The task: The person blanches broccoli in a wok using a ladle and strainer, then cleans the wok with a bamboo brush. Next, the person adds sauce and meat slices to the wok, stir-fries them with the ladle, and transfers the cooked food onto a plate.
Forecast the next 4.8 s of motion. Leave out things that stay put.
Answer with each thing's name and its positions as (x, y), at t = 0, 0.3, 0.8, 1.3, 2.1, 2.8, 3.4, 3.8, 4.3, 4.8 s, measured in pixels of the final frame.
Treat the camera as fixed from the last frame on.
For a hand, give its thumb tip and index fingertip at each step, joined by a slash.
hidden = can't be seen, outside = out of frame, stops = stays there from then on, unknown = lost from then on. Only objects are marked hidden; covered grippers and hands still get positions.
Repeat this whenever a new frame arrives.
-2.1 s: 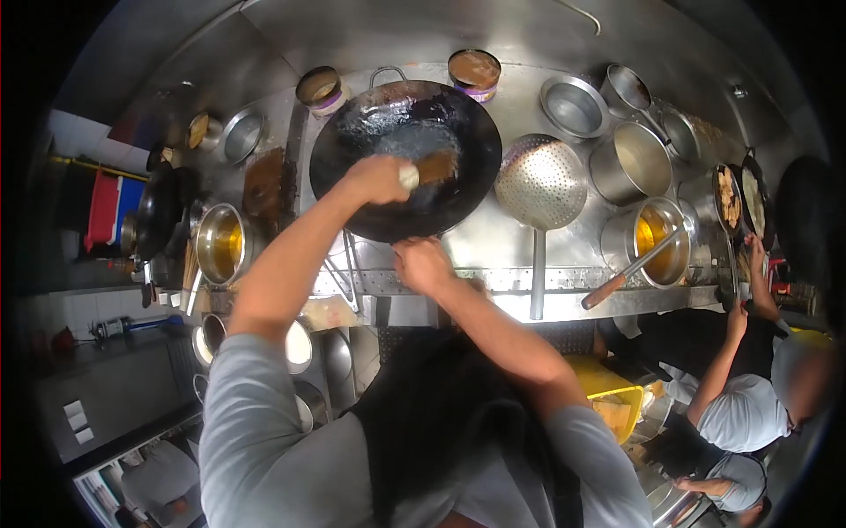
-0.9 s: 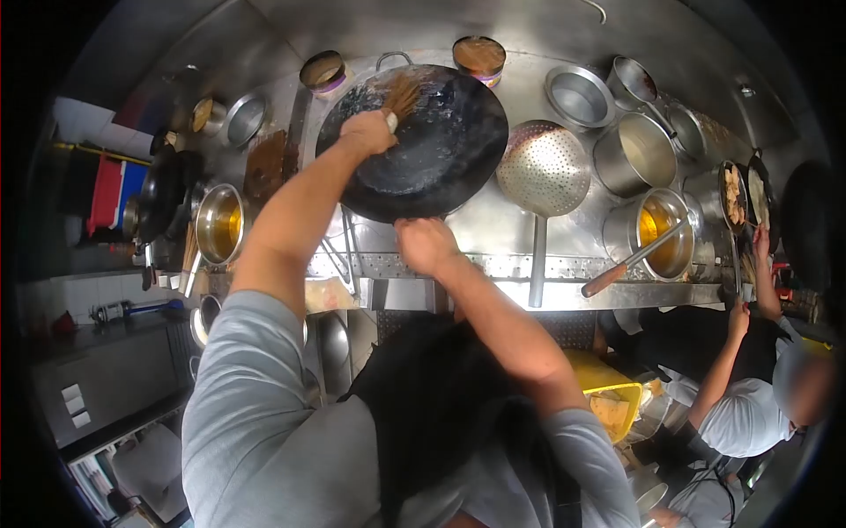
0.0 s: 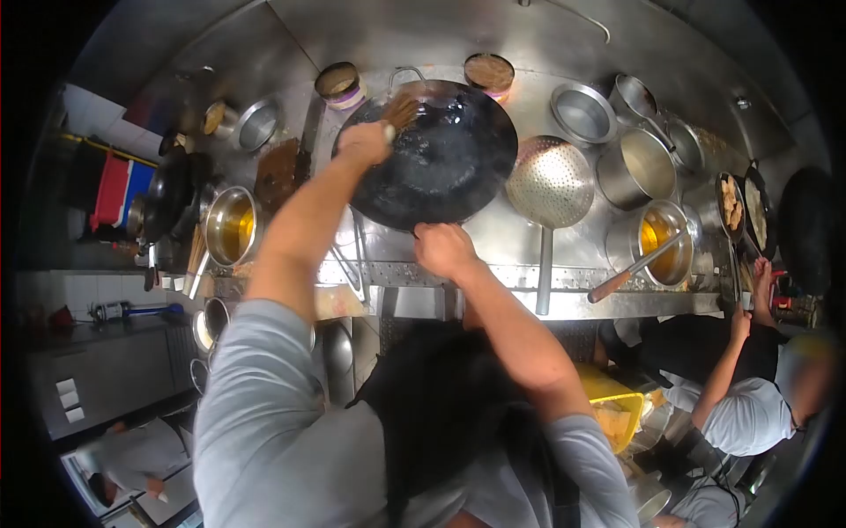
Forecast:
black wok: (426, 154) (411, 155) (419, 153) (423, 153) (402, 156) (407, 154) (427, 152) (426, 152) (418, 150) (411, 147)
bamboo brush: (397, 116) (444, 182) (423, 160) (403, 147) (405, 198) (362, 149) (389, 158) (413, 155) (439, 132) (434, 125)
left hand: (392, 155)/(385, 136) (415, 210)/(423, 186) (408, 192)/(404, 175) (391, 179)/(387, 161) (373, 232)/(373, 220) (337, 160)/(337, 151) (372, 168)/(371, 152) (402, 170)/(402, 155) (432, 166)/(429, 149) (425, 165)/(422, 144)

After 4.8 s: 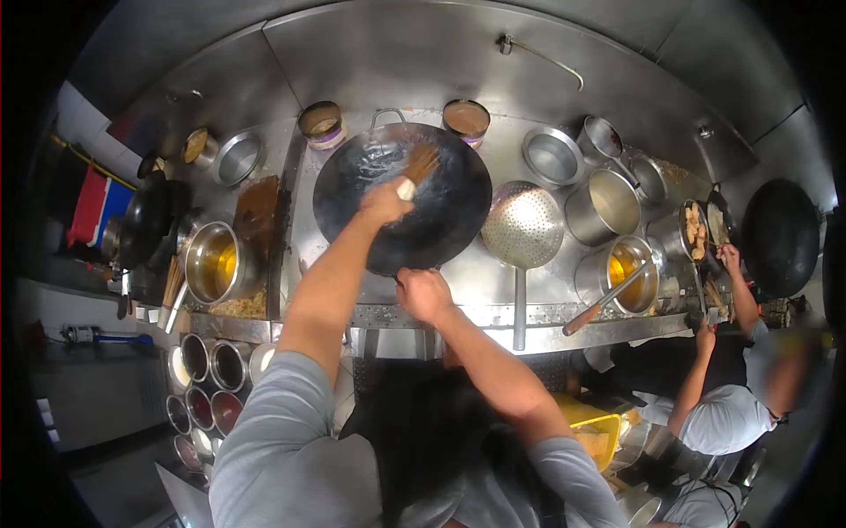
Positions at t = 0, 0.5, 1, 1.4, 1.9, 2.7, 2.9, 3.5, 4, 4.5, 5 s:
black wok: (402, 197) (400, 201) (397, 246) (405, 217) (412, 218) (371, 193) (367, 197) (361, 187) stops
bamboo brush: (415, 172) (319, 208) (299, 282) (308, 286) (292, 291) stops
left hand: (409, 211)/(405, 191) (297, 254)/(298, 227) (308, 315)/(286, 299) (324, 340)/(307, 315) (322, 357)/(325, 349) (391, 492)/(384, 487) outside outside outside outside outside
right hand: (402, 283)/(407, 282) (404, 287)/(408, 285) (405, 337)/(415, 336) (421, 302)/(433, 305) (429, 286)/(440, 287) (401, 278)/(402, 267) (400, 270)/(402, 258) (358, 372)/(342, 366) (364, 429)/(347, 428) (362, 438)/(345, 435) (364, 439)/(353, 438)

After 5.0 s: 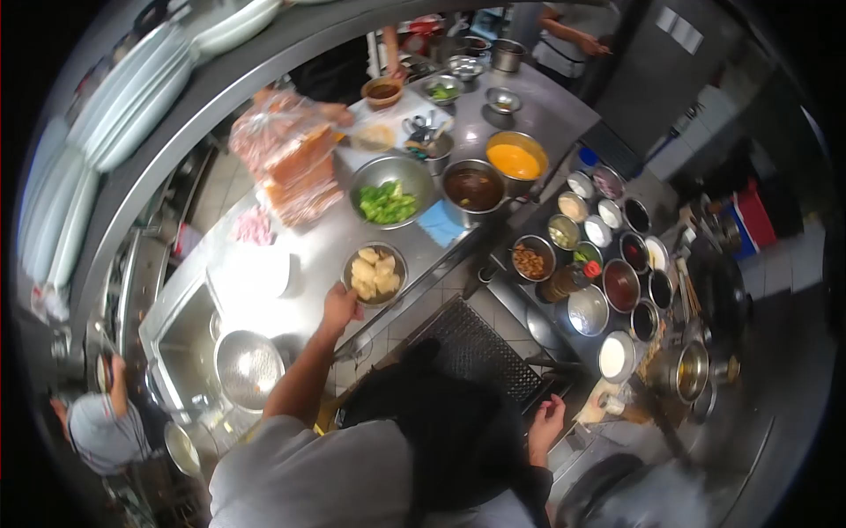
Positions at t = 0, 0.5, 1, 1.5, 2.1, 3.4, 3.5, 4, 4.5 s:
long-handled steel ladle: outside outside outside outside outside outside outside (654, 465) (679, 456)
small steel bowl: (375, 273) (552, 363) (572, 436) (503, 512) (438, 525) (492, 510) (506, 505) (549, 487) (570, 474)
pale meat slices: (374, 273) (552, 361) (573, 435) (505, 513) (439, 525) (493, 510) (507, 505) (549, 487) (570, 474)
left hand: (357, 286)/(355, 290) (531, 352)/(529, 352) (574, 416)/(571, 413) (550, 514)/(553, 518) outside (604, 493)/(603, 499) (616, 478)/(617, 484) (609, 435)/(619, 435) (591, 451)/(596, 443)
right hand: (544, 403)/(551, 395) (547, 423)/(550, 419) (552, 449)/(550, 447) (480, 512)/(481, 511) (418, 515)/(418, 516) (469, 511)/(466, 510) (481, 507)/(479, 506) (527, 496)/(524, 495) (556, 492)/(553, 492)

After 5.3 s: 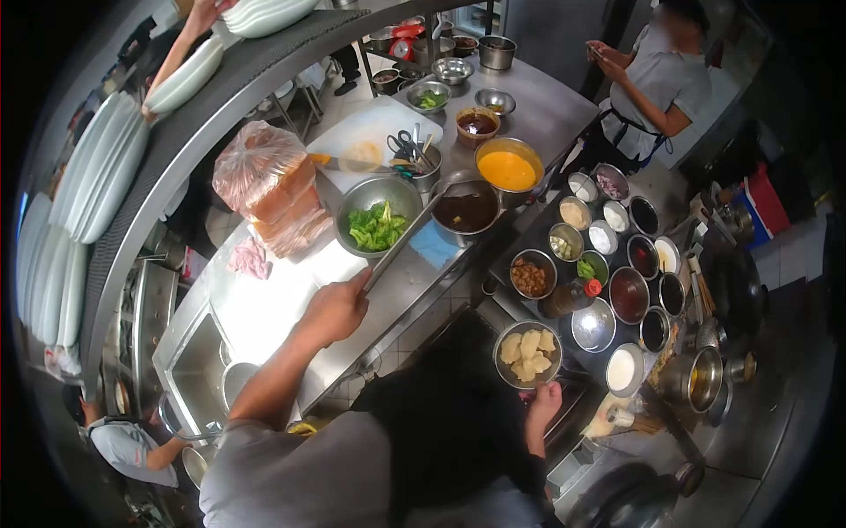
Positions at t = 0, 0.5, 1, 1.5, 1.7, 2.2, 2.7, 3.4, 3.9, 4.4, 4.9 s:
long-handled steel ladle: (403, 239) (432, 229) (426, 236) (429, 227) (433, 236) (426, 242) (408, 243) (403, 243) (392, 240) (494, 325) (630, 527)
small steel bowl: (527, 354) (530, 339) (529, 335) (527, 332) (526, 334) (525, 336) (513, 331) (507, 320) (489, 275) (509, 309) (565, 508)
pale meat slices: (527, 354) (525, 343) (520, 339) (519, 338) (519, 340) (524, 345) (519, 341) (516, 331) (494, 285) (494, 304) (560, 488)
left hand: (360, 301)/(370, 268) (394, 274)/(394, 254) (389, 317)/(385, 274) (389, 296)/(388, 258) (401, 287)/(399, 257) (392, 294)/(400, 279) (384, 310)/(391, 287) (379, 315)/(390, 287) (350, 304)/(367, 279) (371, 377)/(400, 348) (589, 498)/(615, 486)
right hand: (545, 380)/(542, 385) (548, 359)/(547, 367) (550, 354)/(550, 362) (546, 352)/(546, 358) (546, 355)/(546, 360) (546, 356)/(544, 360) (535, 351)/(533, 355) (527, 339)/(527, 344) (509, 296)/(507, 300) (534, 332)/(532, 335) (546, 524)/(544, 523)

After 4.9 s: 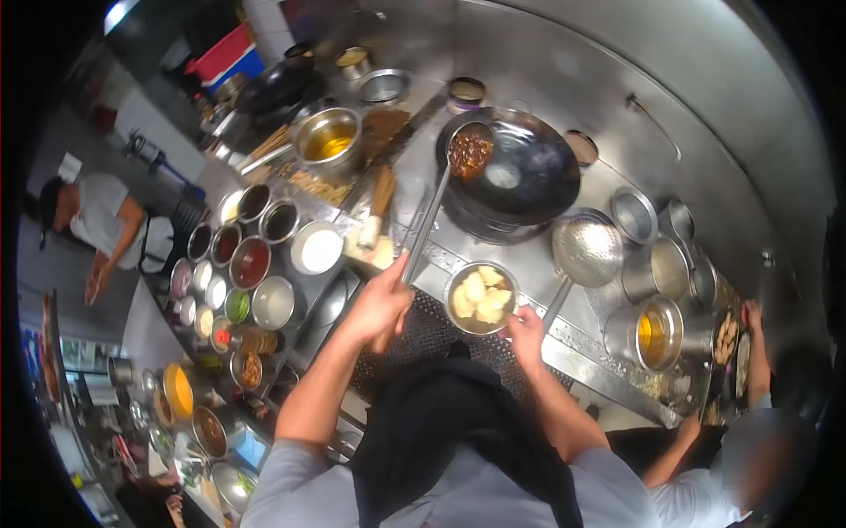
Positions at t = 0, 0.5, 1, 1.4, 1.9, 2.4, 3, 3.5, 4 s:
long-handled steel ladle: (428, 222) (470, 178) (462, 187) (462, 181) (462, 194) (435, 176) (438, 171) (444, 145) (443, 163)
small steel bowl: (480, 297) (550, 321) (522, 303) (520, 306) (538, 292) (563, 194) (522, 130) (563, 396) (372, 526)
pale meat slices: (480, 296) (542, 324) (521, 313) (520, 315) (536, 300) (564, 201) (493, 178) stops
left hand: (408, 298)/(404, 257) (448, 226)/(447, 196) (435, 215)/(442, 195) (437, 217)/(444, 194) (433, 221)/(441, 200) (406, 222)/(409, 195) (394, 228)/(403, 197) (403, 188)/(415, 164) (381, 153)/(409, 149)
right hand: (508, 313)/(507, 317) (562, 345)/(563, 350) (532, 330)/(529, 329) (528, 335)/(527, 335) (548, 319)/(546, 320) (578, 212)/(577, 217) (536, 156)/(534, 153) (551, 420)/(546, 422) (363, 523)/(364, 512)

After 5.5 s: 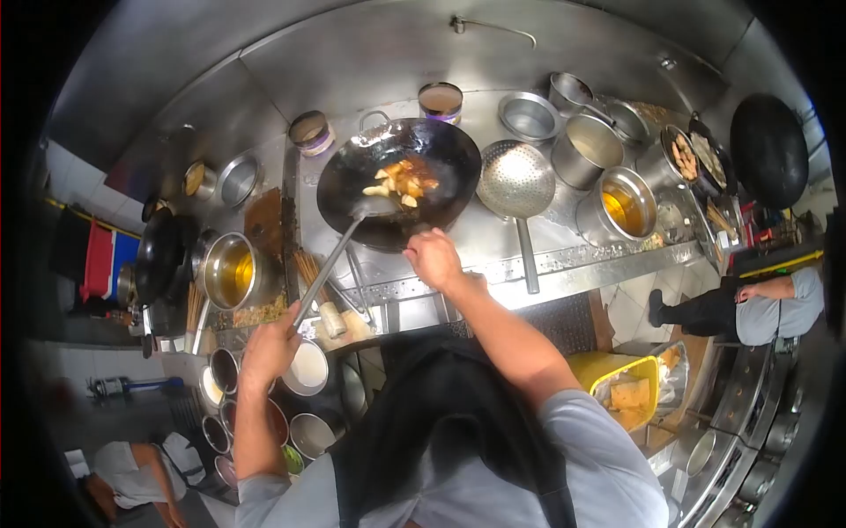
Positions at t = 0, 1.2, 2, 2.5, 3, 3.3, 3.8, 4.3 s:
long-handled steel ladle: (330, 264) (595, 164) (459, 144) (348, 185) (322, 226) (351, 248) (354, 268) (356, 263)
pale meat slices: (400, 182) (388, 174) (388, 174) (388, 174) (381, 192) (385, 185) (393, 180) (396, 180)
orange-brown cloth: (475, 284) (475, 284) (475, 284) (469, 298) (466, 262) (432, 240) (432, 254) (434, 243)
left hand: (297, 341)/(297, 306) (596, 182)/(583, 165) (449, 184)/(437, 157) (340, 237)/(330, 204) (296, 273)/(301, 245) (353, 295)/(341, 273) (332, 332)/(332, 298) (337, 329)/(329, 296)
right hand: (407, 251)/(412, 251) (579, 320)/(579, 307) (513, 288)/(512, 273) (463, 296)/(476, 277) (471, 244)/(448, 245) (425, 221)/(418, 230) (428, 241)/(418, 244) (432, 228)/(420, 234)

